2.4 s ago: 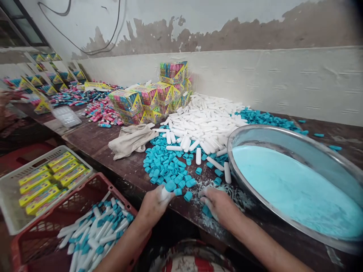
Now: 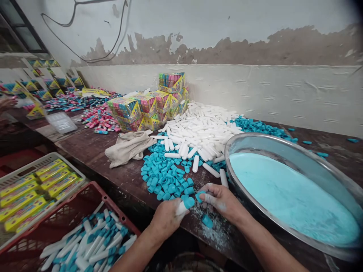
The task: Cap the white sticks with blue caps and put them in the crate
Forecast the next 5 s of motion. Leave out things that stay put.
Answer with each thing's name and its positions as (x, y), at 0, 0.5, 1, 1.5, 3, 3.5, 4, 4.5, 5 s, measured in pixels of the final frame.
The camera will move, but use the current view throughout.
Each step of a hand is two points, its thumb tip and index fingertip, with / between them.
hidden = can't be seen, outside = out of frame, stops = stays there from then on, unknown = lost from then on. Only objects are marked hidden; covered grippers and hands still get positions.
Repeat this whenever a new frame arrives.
white stick: (181, 209) (190, 215) hidden hidden hidden hidden hidden hidden hidden
blue cap: (189, 202) (197, 210) hidden hidden hidden hidden hidden hidden hidden
white stick: (211, 170) (211, 170) (206, 174) (202, 177) hidden (264, 185) (265, 183) (307, 197) (311, 201)
blue cap: (200, 196) (213, 191) (213, 191) (213, 191) (213, 191) (213, 191) (213, 191) hidden hidden
left hand: (185, 211)/(181, 213) (191, 219)/(187, 216) (111, 236)/(109, 224) (184, 190)/(183, 180) (194, 208)/(194, 200) (193, 208)/(193, 200) (205, 208)/(207, 198) (292, 194)/(289, 195) (285, 196)/(293, 196)
right hand: (198, 196)/(200, 199) (192, 211)/(197, 213) unknown

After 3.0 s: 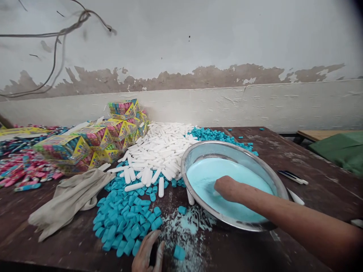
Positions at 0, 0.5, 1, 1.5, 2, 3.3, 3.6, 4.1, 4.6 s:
white stick: hidden (210, 190) (209, 188) (230, 190) (232, 192) (143, 245) (152, 249) (163, 254) (166, 253)
blue cap: (181, 210) (181, 210) (181, 210) hidden hidden (182, 220) (176, 224) (181, 240) (179, 242)
left hand: (160, 244)/(160, 233) (159, 244)/(159, 233) (167, 239)/(167, 227) (230, 190)/(229, 191) (227, 193)/(232, 191) (153, 237)/(158, 233) (164, 246)/(167, 243) (178, 260)/(171, 255) (169, 253)/(171, 246)
right hand: (220, 194)/(222, 198) (216, 195)/(215, 195) (215, 194)/(212, 193) (231, 194)/(228, 193) (247, 198)/(225, 184) (181, 220)/(177, 224) (173, 224)/(176, 226) (176, 246)/(180, 245) (171, 246)/(177, 241)

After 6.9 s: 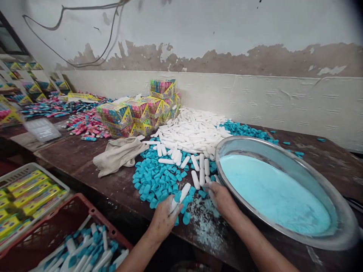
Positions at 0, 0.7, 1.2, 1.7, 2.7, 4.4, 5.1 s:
white stick: (173, 206) (178, 205) (174, 206) (172, 208) (170, 202) hidden (162, 194)
blue cap: (177, 198) (182, 197) (178, 197) (175, 200) (172, 194) hidden (167, 185)
left hand: (181, 203)/(178, 208) (188, 204)/(187, 206) (185, 203)/(183, 205) (184, 205)/(182, 208) (179, 197)/(178, 199) unknown
right hand: (206, 187)/(199, 188) (197, 198)/(192, 196) (215, 194)/(205, 187) (204, 191)/(205, 192) (188, 173)/(185, 176) (168, 172)/(167, 172) (178, 188)/(168, 178)

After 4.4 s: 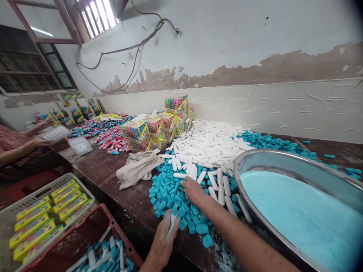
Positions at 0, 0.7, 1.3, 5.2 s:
white stick: hidden (179, 213) (195, 227) hidden
blue cap: hidden (183, 203) (192, 206) hidden
blue cap: hidden (189, 206) (206, 215) hidden
right hand: (184, 188)/(183, 187) (195, 207)/(184, 195) (210, 221)/(207, 215) unknown

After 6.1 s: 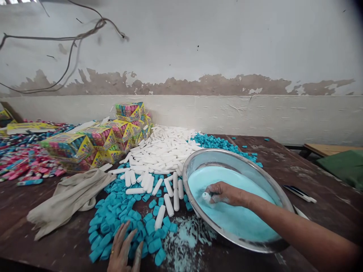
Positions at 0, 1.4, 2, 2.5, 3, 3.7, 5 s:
white stick: (207, 197) (219, 198) (229, 200) (230, 198) (123, 230) (118, 236) (152, 270)
left hand: (138, 244)/(138, 230) (161, 228)/(162, 213) (228, 204)/(231, 201) (228, 204)/(230, 202) (129, 232)/(135, 231) (119, 236)/(125, 234) outside
right hand: (212, 201)/(208, 200) (225, 203)/(221, 201) (249, 207)/(233, 187) (245, 213)/(232, 203) (181, 242)/(168, 235) (156, 203)/(150, 206) (159, 260)/(164, 257)

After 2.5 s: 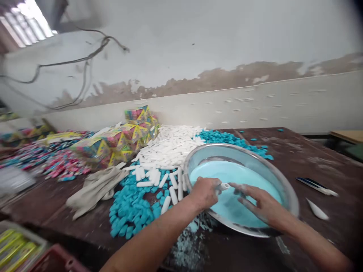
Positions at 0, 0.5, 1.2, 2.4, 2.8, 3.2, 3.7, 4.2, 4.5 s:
white stick: (223, 187) (132, 211) (129, 217) (155, 243) (163, 241) (145, 237) (134, 237) (136, 235) (132, 234)
blue cap: hidden hidden hidden (164, 233) (169, 235) (152, 228) (140, 226) (142, 223) (138, 222)
left hand: (221, 192)/(223, 190) (136, 213)/(141, 212) (130, 217)/(135, 216) (164, 250)/(158, 251) (163, 249)/(165, 246) (150, 238)/(146, 238) (140, 233)/(138, 239) (141, 232)/(140, 236) (139, 227)/(140, 230)
right hand: (238, 201)/(228, 192) (178, 223)/(168, 217) (161, 194)/(156, 196) (160, 234)/(165, 233) (164, 239)/(168, 236) (161, 207)/(160, 211) (165, 202)/(160, 203) (157, 200)/(153, 202) (157, 203)/(154, 205)

